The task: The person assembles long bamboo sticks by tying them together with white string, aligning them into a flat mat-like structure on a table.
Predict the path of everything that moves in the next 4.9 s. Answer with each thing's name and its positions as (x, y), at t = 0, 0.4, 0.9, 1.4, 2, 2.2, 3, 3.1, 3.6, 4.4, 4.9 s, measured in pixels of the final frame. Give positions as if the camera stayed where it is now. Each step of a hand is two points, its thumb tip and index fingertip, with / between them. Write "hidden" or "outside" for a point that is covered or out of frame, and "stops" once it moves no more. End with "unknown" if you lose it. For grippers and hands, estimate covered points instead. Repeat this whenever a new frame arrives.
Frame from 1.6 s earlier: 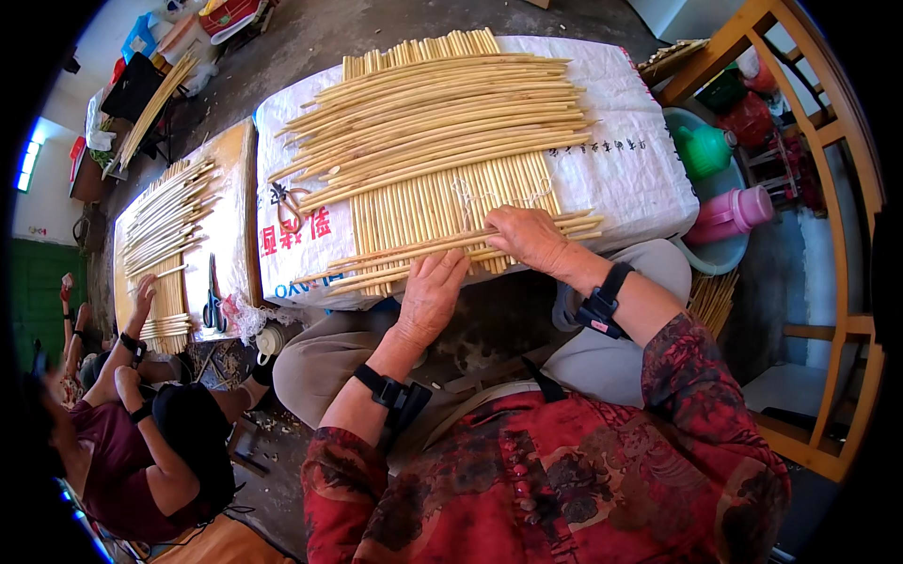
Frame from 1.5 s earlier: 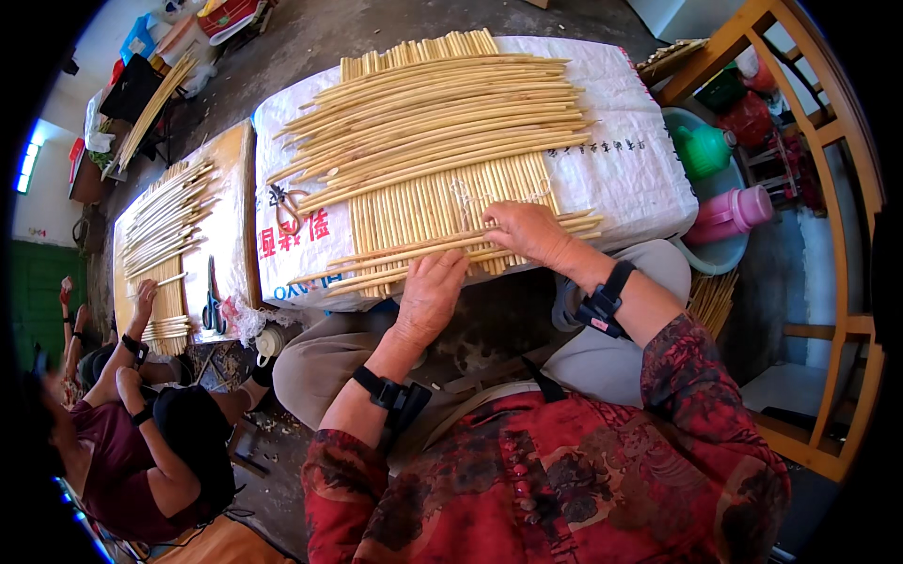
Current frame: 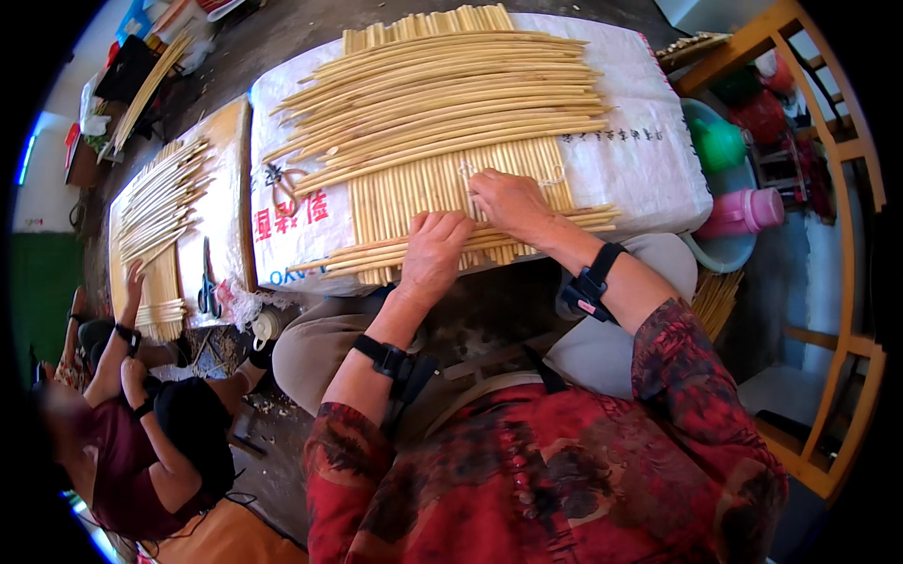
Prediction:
white string: (468, 176) (474, 188) (481, 187) (491, 185) (491, 185) (491, 185) (521, 185) (521, 185) (484, 193) (484, 189) (496, 183)
left hand: (461, 241)/(471, 222) (461, 241)/(472, 221) (458, 278)/(449, 234) (469, 278)/(451, 232) unknown
right hand: (475, 197)/(480, 192) (477, 199)/(482, 194) (489, 195)/(487, 182) (497, 228)/(502, 215) (495, 243)/(504, 230) (495, 240)/(502, 225) (552, 160)/(548, 154) (547, 164)/(544, 158) (503, 216)/(506, 213) (507, 186)/(511, 185) (523, 170)/(523, 160)

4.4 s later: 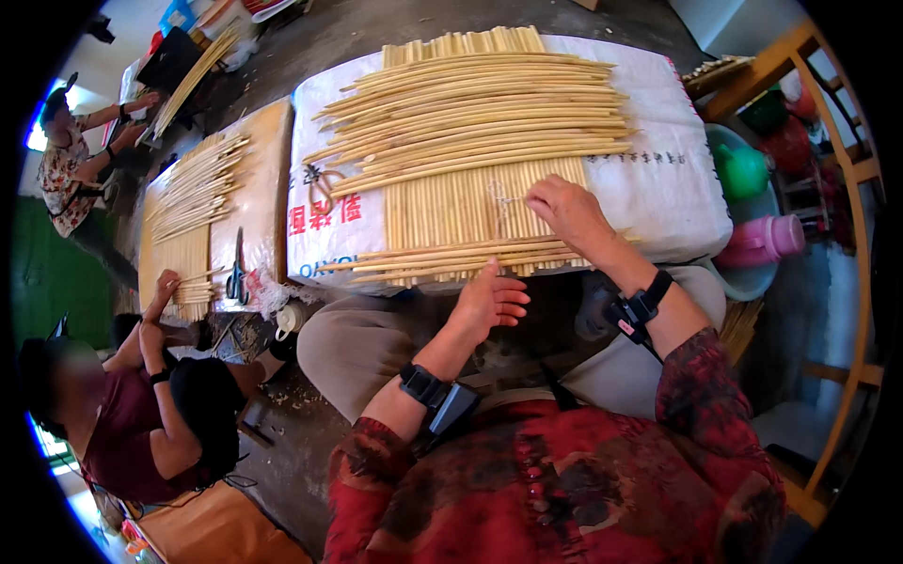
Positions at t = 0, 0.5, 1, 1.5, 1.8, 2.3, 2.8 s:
small bunch of long bamboo sticks: (488, 257) (488, 255) (490, 254) (491, 249) (491, 247) (492, 244) (501, 242)
white string: (511, 203) (522, 198) (512, 208) (512, 204) (514, 203) (514, 204) (528, 187)
left hand: (491, 257)/(522, 289) (489, 256)/(517, 292) (491, 255)/(516, 294) (492, 255)/(514, 293) (490, 252)/(512, 291) (487, 248)/(510, 287) (484, 220)/(493, 227)
right hand: (532, 201)/(536, 201) (548, 187)/(549, 178) (515, 248)/(520, 238) (515, 245)/(523, 233) (516, 241)/(522, 232) (515, 239)/(522, 226) (570, 147)/(554, 148)

